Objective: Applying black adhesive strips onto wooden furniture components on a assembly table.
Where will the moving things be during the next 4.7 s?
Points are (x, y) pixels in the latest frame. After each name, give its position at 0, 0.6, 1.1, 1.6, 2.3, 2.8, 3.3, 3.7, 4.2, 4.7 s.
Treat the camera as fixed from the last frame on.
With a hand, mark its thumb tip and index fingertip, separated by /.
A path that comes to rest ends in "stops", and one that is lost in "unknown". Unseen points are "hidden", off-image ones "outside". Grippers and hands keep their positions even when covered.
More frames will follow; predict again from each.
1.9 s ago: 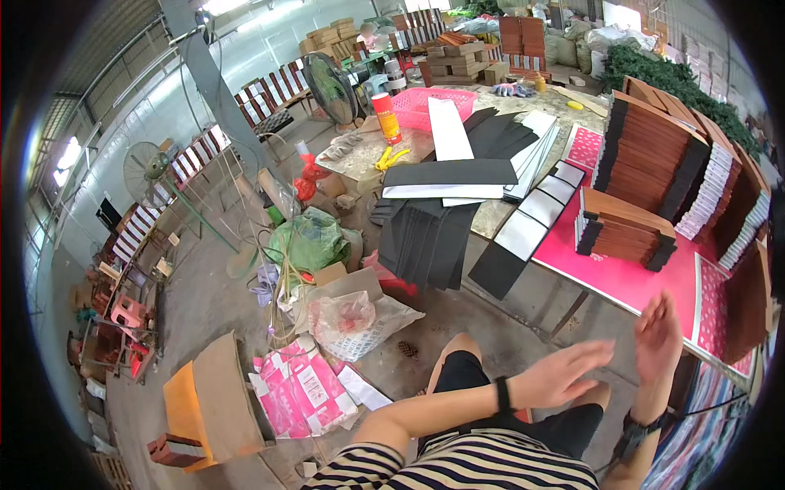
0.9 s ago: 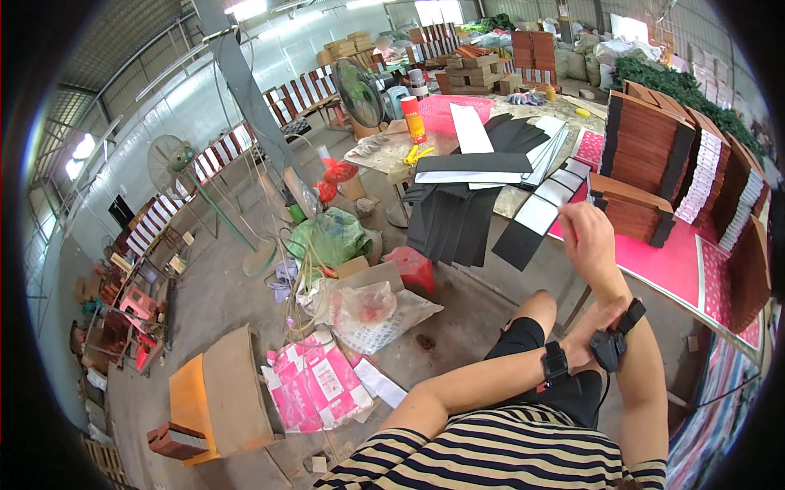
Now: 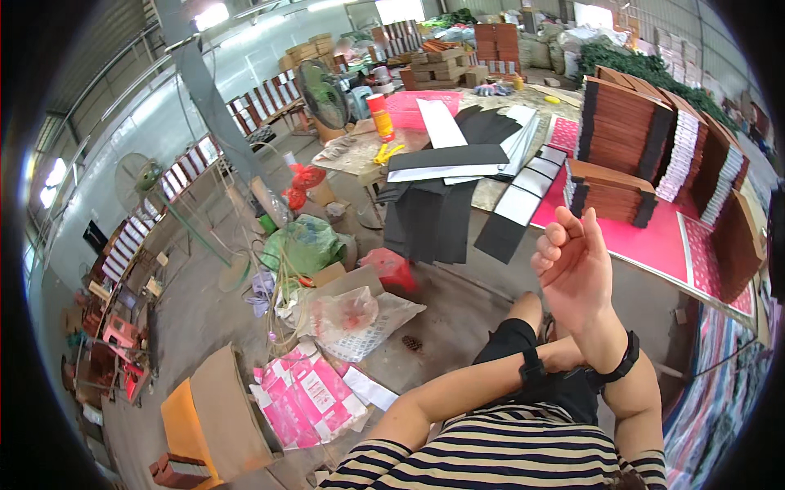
short stack of wooden parts with black-padded ends: (610, 192) (610, 192) (610, 192) (613, 197) (578, 174) (587, 172) stops
bundle of curved brown wooden slats: (742, 236) (742, 236) (742, 236) (742, 236) (742, 236) (742, 236) (745, 238) (746, 239) (732, 233) (636, 243)
left hand: (606, 344)/(613, 335) (517, 275)/(518, 267) (556, 182)/(538, 165) (569, 191)/(558, 182) (520, 166)/(513, 167) (550, 212)/(536, 183) (562, 223)/(549, 188) (573, 231)/(564, 198) (597, 235)/(594, 201) (564, 187)/(571, 190)
right hand: (589, 210)/(561, 211) (635, 258)/(643, 242) (663, 204)/(657, 213) (646, 202)/(639, 207) (609, 172)/(612, 175) (739, 270)/(774, 267) (735, 272)/(765, 270) (743, 270)/(765, 268) (750, 272)/(771, 266) (680, 257)/(689, 240)

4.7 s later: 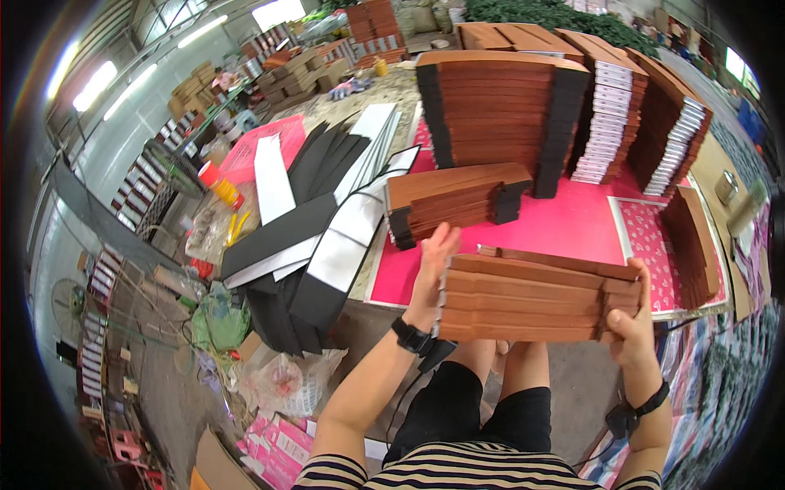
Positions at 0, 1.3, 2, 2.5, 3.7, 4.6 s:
bundle of curved brown wooden slats: (540, 298) (514, 254) stops
partly used white backing sheet with black adhesive strips: (347, 239) (347, 239) (347, 239) (347, 250) (356, 257) (362, 237)
small black adhesive strip: hidden hidden hidden hidden (347, 315) (384, 312)
left hand: (418, 241)/(441, 222) (423, 231)/(446, 209) (294, 318)/(293, 304) (322, 292)/(307, 277) (355, 308)/(363, 307) (385, 310)/(386, 323)
right hand: (610, 315)/(628, 260) (601, 236)/(573, 229) (393, 320)/(386, 303) (370, 313)/(367, 291) (385, 340)/(388, 298) (395, 332)/(390, 302)

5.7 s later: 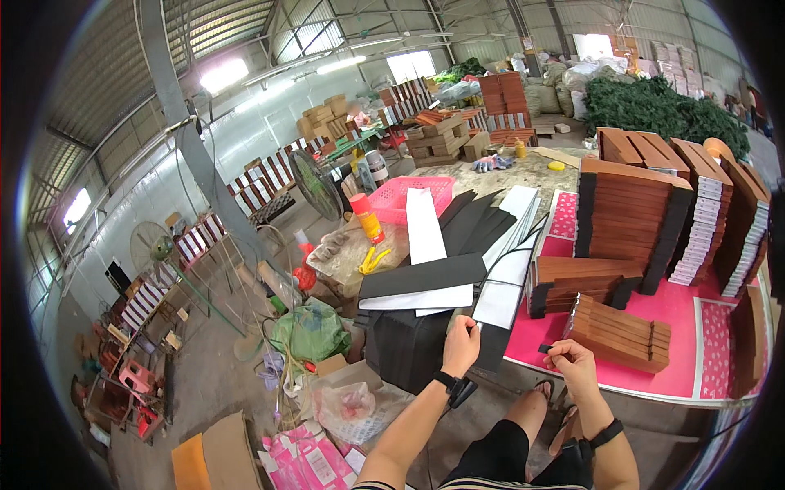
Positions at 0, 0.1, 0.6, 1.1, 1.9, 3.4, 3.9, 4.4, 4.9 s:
small black adhesive strip: (545, 349) (550, 349) (580, 355) (609, 358) (691, 353) (650, 330) stops
left hand: (474, 326)/(467, 321) (477, 321)/(472, 319) (481, 324)/(476, 313) (478, 351)/(472, 326) unknown
right hand: (553, 356)/(551, 350) (556, 357)/(556, 349) (585, 360)/(580, 350) (614, 363)/(612, 355) (691, 359)/(693, 345) (657, 337)/(654, 328) (659, 336)/(655, 327) (660, 337)/(654, 330) (660, 340)/(656, 335)

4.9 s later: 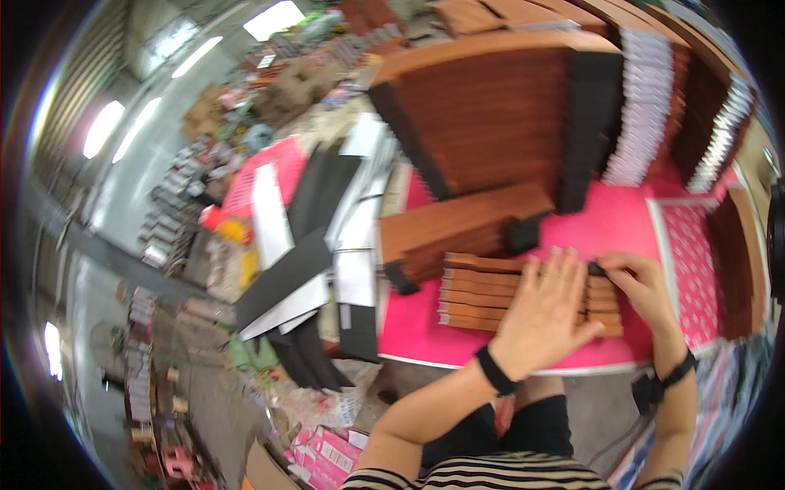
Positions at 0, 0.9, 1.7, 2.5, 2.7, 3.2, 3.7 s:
small black adhesive strip: (596, 268) (601, 268) (602, 263) (609, 251) (606, 249) (606, 258) (606, 268)
left hand: (597, 323)/(577, 259) (600, 311)/(582, 251) (601, 301)/(582, 245) unknown
right hand: (611, 274)/(603, 267) (618, 265)/(607, 255) (618, 253)/(607, 233) (628, 240)/(620, 228) (623, 243)/(617, 233) (618, 250)/(617, 231) (604, 263)/(607, 238)

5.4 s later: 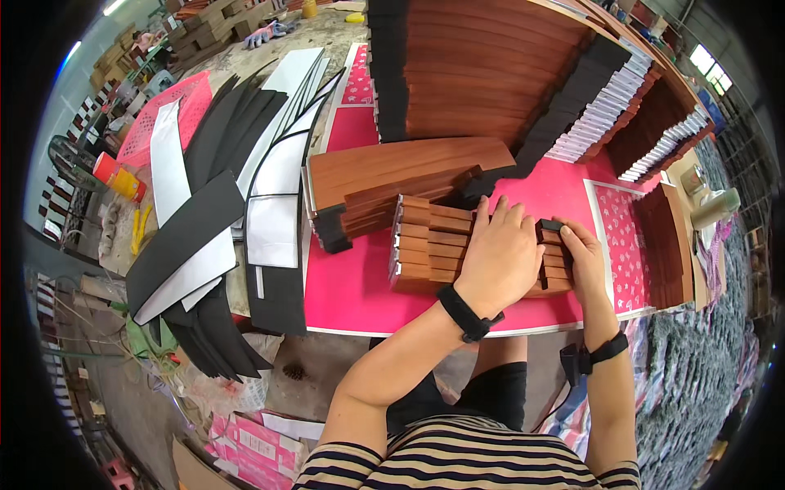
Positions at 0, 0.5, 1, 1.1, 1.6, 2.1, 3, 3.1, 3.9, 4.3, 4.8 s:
partly used white backing sheet with black adhesive strips: (275, 211) (275, 211) (275, 211) (275, 211) (275, 211) (284, 213) (299, 203) (301, 203) (301, 198) (283, 188) (284, 198)
small black adhesive strip: hidden hidden hidden hidden hidden hidden (291, 267) (291, 266) (310, 236) (411, 315) (597, 278)
left hand: (534, 245)/(525, 218) (534, 242)/(531, 214) (535, 236)/(532, 222) (536, 245)/(536, 229) (446, 311)/(455, 274) (269, 269)/(249, 252) (292, 269)/(292, 253) (291, 269)/(291, 253) (284, 270)/(271, 243) (259, 264)/(246, 240) (467, 325)/(471, 286)
right hand: (562, 227)/(552, 218) (562, 223)/(551, 214) (562, 216)/(552, 206) (562, 215)/(551, 205) (590, 205)/(585, 192) (368, 301)/(353, 290) (300, 292)/(284, 263) (301, 294)/(283, 265) (308, 221)/(309, 232) (413, 301)/(408, 304) (605, 278)/(600, 277)

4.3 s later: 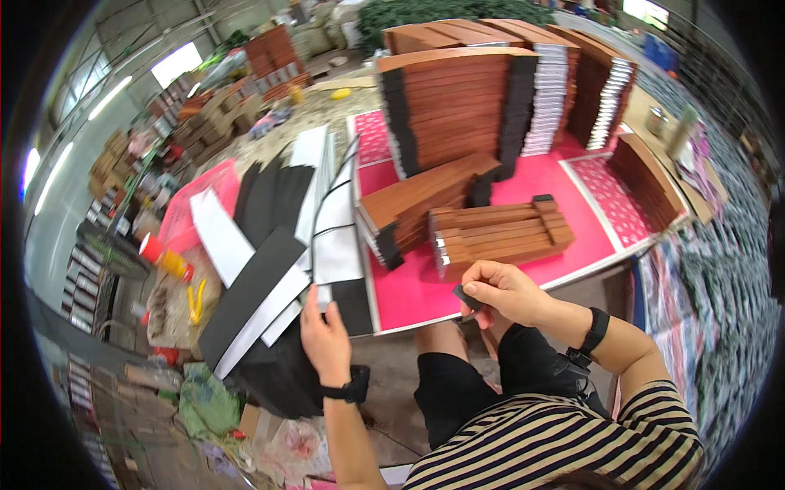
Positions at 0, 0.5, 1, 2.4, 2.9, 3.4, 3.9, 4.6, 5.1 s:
small black adhesive strip: (467, 298) (595, 227) (565, 217) (544, 227) stops
left hand: (328, 304)/(313, 287) (512, 292)/(503, 259) (552, 254)/(532, 224) (558, 259)/(535, 227) stops
right hand: (466, 285)/(462, 291) (602, 224)/(599, 226) (575, 220)/(568, 207) (557, 223)/(557, 214) stops

